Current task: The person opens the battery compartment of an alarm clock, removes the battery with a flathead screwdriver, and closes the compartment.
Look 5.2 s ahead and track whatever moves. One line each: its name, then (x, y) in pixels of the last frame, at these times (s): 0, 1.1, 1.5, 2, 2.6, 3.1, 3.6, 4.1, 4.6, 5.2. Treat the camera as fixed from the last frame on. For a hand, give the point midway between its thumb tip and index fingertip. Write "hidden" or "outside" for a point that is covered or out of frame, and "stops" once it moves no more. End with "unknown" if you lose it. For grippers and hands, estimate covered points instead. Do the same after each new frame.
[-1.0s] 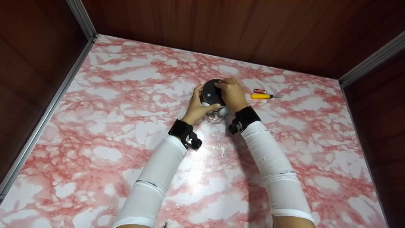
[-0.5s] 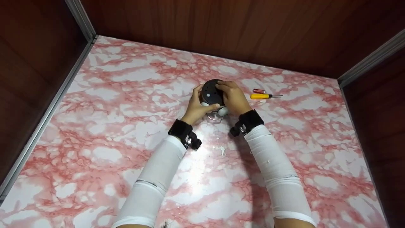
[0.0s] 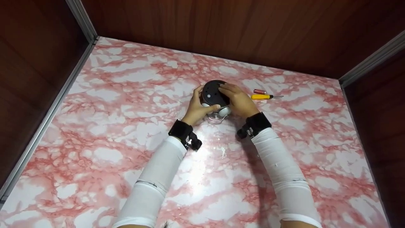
left hand: (215, 93) (215, 93) (207, 90) (208, 94) (210, 93) (207, 94) (208, 95) (209, 91) (208, 88) (211, 93)
right hand: (226, 92) (230, 97) (231, 97) (229, 98) (233, 100) (233, 98) (236, 91) stops

